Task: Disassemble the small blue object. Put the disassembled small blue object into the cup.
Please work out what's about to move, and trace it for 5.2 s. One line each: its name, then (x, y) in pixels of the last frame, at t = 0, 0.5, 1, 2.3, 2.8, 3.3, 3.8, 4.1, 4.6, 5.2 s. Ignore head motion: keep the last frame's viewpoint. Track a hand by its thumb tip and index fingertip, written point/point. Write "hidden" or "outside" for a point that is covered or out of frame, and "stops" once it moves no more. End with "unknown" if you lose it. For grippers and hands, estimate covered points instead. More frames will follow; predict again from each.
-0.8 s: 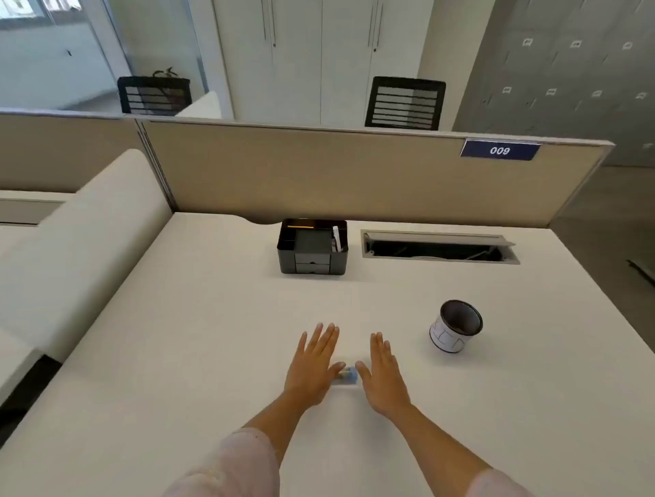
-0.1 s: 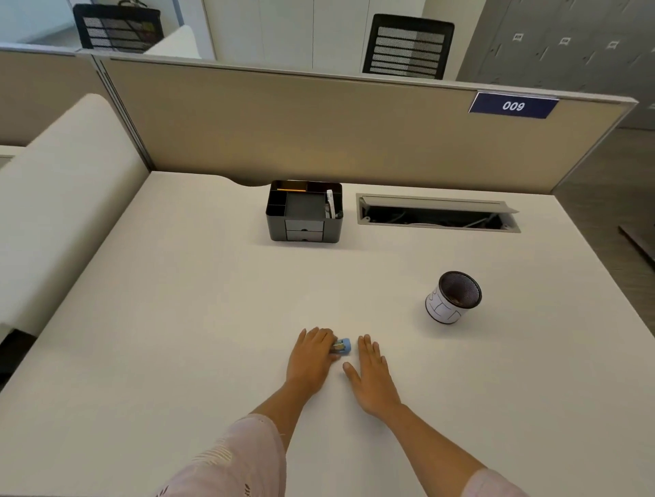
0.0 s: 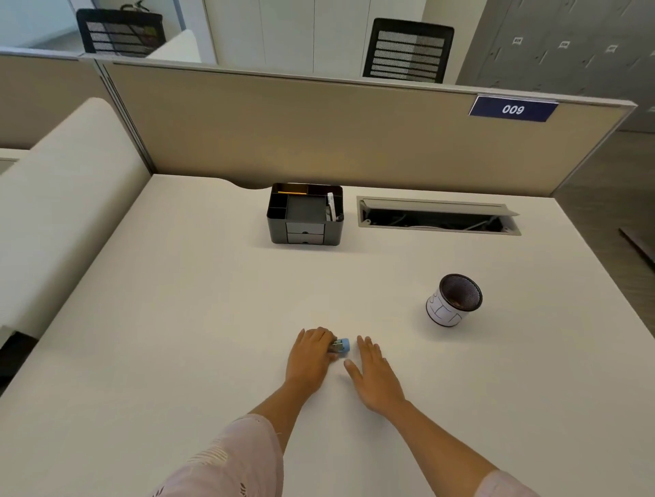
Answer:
clear light-blue tube body: (336, 346) (344, 327) (341, 335) (308, 345) (309, 340) (323, 330) (387, 289) (460, 278) (484, 297) (479, 298)
left hand: (334, 348)/(333, 339) (343, 327)/(350, 332) (338, 302)/(337, 339) (299, 323)/(311, 361) (300, 319)/(312, 356) (311, 310)/(333, 340) (374, 272)/(390, 285) (424, 276)/(425, 285) (449, 335)/(453, 297) (444, 335)/(452, 298)
right hand: (349, 359)/(362, 335) (354, 308)/(359, 332) (347, 309)/(356, 334) (344, 359)/(344, 345) (339, 363)/(346, 342) (328, 341)/(330, 328) (384, 297)/(383, 291) (456, 277)/(456, 282) (486, 303)/(484, 298) (486, 304)/(477, 291)

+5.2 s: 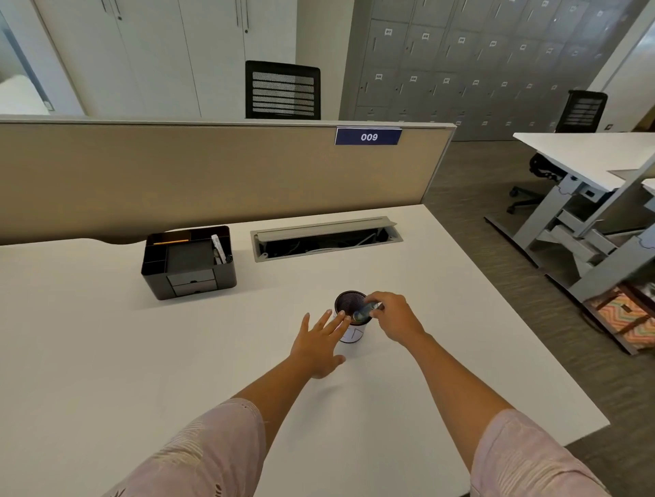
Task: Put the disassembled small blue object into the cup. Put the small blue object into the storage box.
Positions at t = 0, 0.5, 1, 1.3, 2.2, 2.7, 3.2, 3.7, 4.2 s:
clear light-blue tube body: (367, 309) (364, 308) (338, 306) (295, 350) (264, 368) (244, 362) (235, 357) (232, 356) (220, 332)
small blue cap: (248, 403) (248, 403) (248, 403) (248, 403) (236, 374) (221, 362) (214, 359) (212, 359) (199, 335)
left hand: (345, 354)/(347, 315) (345, 354)/(346, 315) (313, 354)/(303, 315) (254, 393)/(251, 363) (244, 383)/(235, 374) (229, 364)/(221, 360) (217, 367)/(215, 354) (213, 363)/(213, 356) (197, 339)/(198, 325)
right hand: (376, 313)/(366, 303) (372, 311)/(367, 302) (348, 307)/(346, 298) (306, 349)/(306, 339) (280, 364)/(278, 357) (265, 362)/(259, 351) (256, 346)/(250, 344) (252, 343)/(247, 345) (238, 323)/(235, 321)

